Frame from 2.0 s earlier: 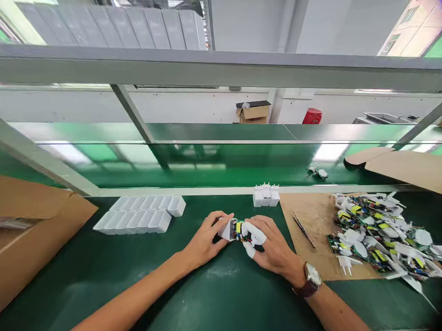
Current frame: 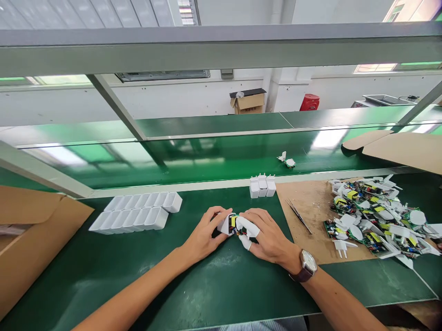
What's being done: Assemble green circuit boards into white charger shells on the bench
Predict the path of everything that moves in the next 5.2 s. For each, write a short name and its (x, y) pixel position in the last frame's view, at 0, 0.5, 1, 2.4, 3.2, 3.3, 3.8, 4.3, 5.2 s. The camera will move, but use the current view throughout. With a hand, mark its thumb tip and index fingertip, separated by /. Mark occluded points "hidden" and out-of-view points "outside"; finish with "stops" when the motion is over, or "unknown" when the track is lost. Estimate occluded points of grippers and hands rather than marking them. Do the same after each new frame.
white charger shell: (225, 224) (227, 230) (225, 230) (225, 221) (230, 223) (230, 222) (228, 229) (231, 229) (236, 227)
green circuit board with plug cap: (236, 225) (234, 231) (225, 230) (223, 217) (228, 222) (228, 221) (225, 220) (230, 226) (235, 223)
left hand: (226, 231)/(233, 210) (229, 233)/(235, 214) (226, 235)/(230, 212) (225, 238)/(218, 203) (223, 227)/(229, 215) (223, 227)/(229, 215) (229, 235)/(221, 203) (230, 236)/(225, 209) (233, 235)/(234, 229)
right hand: (247, 235)/(237, 216) (244, 236)/(234, 221) (246, 227)/(238, 218) (243, 231)/(228, 222) (237, 231)/(230, 217) (237, 231)/(233, 213) (235, 227)/(230, 218) (236, 220)/(228, 223) (232, 241)/(233, 206)

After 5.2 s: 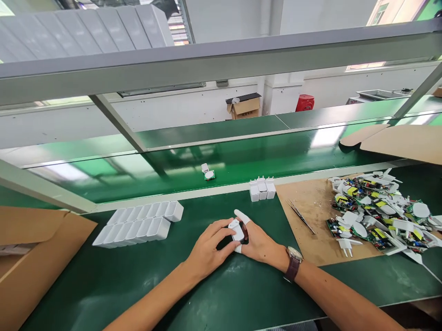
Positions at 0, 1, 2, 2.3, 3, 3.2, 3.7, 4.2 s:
white charger shell: (237, 232) (235, 228) (246, 193) stops
green circuit board with plug cap: (235, 228) (233, 224) (245, 188) stops
green circuit board with plug cap: (209, 174) (209, 174) (188, 177) (185, 179) (237, 215) (230, 219) (230, 219) (234, 216)
left hand: (235, 240)/(235, 234) (233, 235)/(232, 230) (196, 179)/(193, 175) (190, 181)/(190, 182) (240, 204)/(236, 195) (245, 202)/(240, 186) (243, 202)/(235, 182) (232, 217)/(225, 197)
right hand: (235, 247)/(233, 211) (234, 249)/(236, 211) (239, 242)/(233, 226) (244, 227)/(241, 207) (276, 198)/(277, 182) (272, 200)/(272, 186) (273, 200)/(274, 183) (247, 228)/(246, 204)

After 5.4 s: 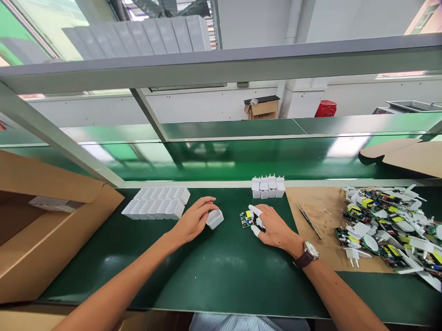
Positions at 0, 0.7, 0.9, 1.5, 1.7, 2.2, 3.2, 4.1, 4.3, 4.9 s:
green circuit board with plug cap: (249, 219) (245, 215) (239, 220) (237, 221) stops
white charger shell: (215, 218) (219, 225) (224, 223) (225, 222) stops
left hand: (208, 212)/(218, 212) (225, 243)/(226, 218) (228, 237)/(230, 209) (231, 231)/(231, 204) (231, 230)/(231, 204) stops
right hand: (257, 226)/(248, 208) (255, 221)/(247, 204) (251, 229)/(245, 209) (246, 233)/(241, 212) (245, 234)/(241, 212) (247, 236)/(241, 213) stops

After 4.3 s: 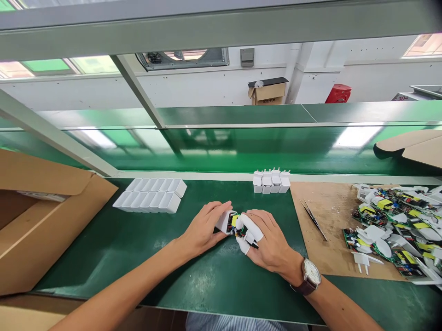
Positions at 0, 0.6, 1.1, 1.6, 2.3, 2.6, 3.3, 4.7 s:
green circuit board with plug cap: (235, 224) (235, 225) (235, 229) (227, 222) (231, 224) (237, 219) (234, 217) (233, 223)
white charger shell: (224, 222) (225, 223) (227, 226) (230, 224) (235, 225) (238, 224) (237, 223) (235, 226)
left hand: (228, 227)/(231, 203) (229, 227)/(232, 204) (231, 231)/(235, 206) (227, 227)/(233, 203) (230, 239)/(222, 197) (230, 238)/(232, 208) (227, 228)/(234, 223) (233, 236)/(231, 210)
right hand: (246, 238)/(240, 216) (246, 239)/(240, 217) (241, 238)/(237, 217) (239, 235)/(229, 223) (245, 230)/(234, 225) (246, 231)/(235, 224) (241, 229)/(236, 217) (240, 221)/(230, 226)

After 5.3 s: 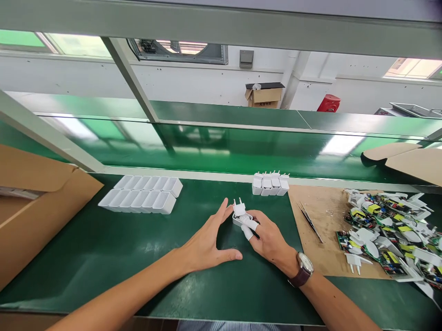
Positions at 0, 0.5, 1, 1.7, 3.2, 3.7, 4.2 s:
green circuit board with plug cap: (240, 211) (240, 217) (237, 223) (238, 227) (244, 182) (252, 180) (249, 180)
white charger shell: (240, 220) (239, 223) (238, 225) (238, 231) (244, 187) (251, 185) (249, 186)
left hand: (238, 254)/(224, 198) (237, 246)/(227, 200) (234, 235)/(230, 204) (235, 240)/(243, 231) (253, 191)/(249, 179) (259, 190)/(260, 166) (235, 164)/(226, 139)
right hand: (248, 228)/(237, 218) (245, 225)/(239, 216) (245, 219)/(234, 223) (235, 245)/(239, 208) (279, 199)/(289, 184) (271, 194)/(284, 183) (285, 197)/(299, 181)

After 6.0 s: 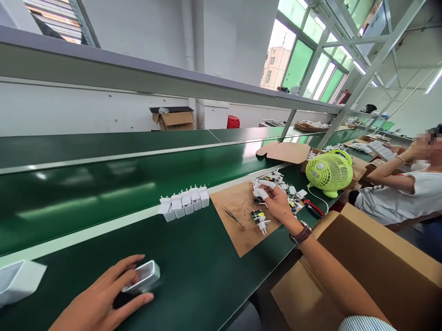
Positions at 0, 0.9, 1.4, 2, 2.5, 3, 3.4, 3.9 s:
white charger shell: (142, 277) (122, 269) (126, 268) (125, 268) (123, 267) (126, 270) (129, 270) (130, 269)
green circuit board with plug cap: (261, 192) (168, 258) (176, 265) (167, 250) (149, 250) (142, 263) stops
left hand: (148, 293)/(141, 285) (133, 283)/(125, 285) (131, 280)/(132, 262) (135, 280)/(129, 244) (132, 278)/(124, 241) (137, 278)/(132, 240) (141, 277)/(135, 240) (144, 278)/(137, 243)
right hand: (259, 191)/(256, 184) (167, 280)/(166, 259) (175, 241)/(171, 235) (183, 253)/(168, 235) (170, 255)/(151, 239) (167, 264)/(142, 252) (166, 264)/(143, 251) (166, 264)/(145, 250)

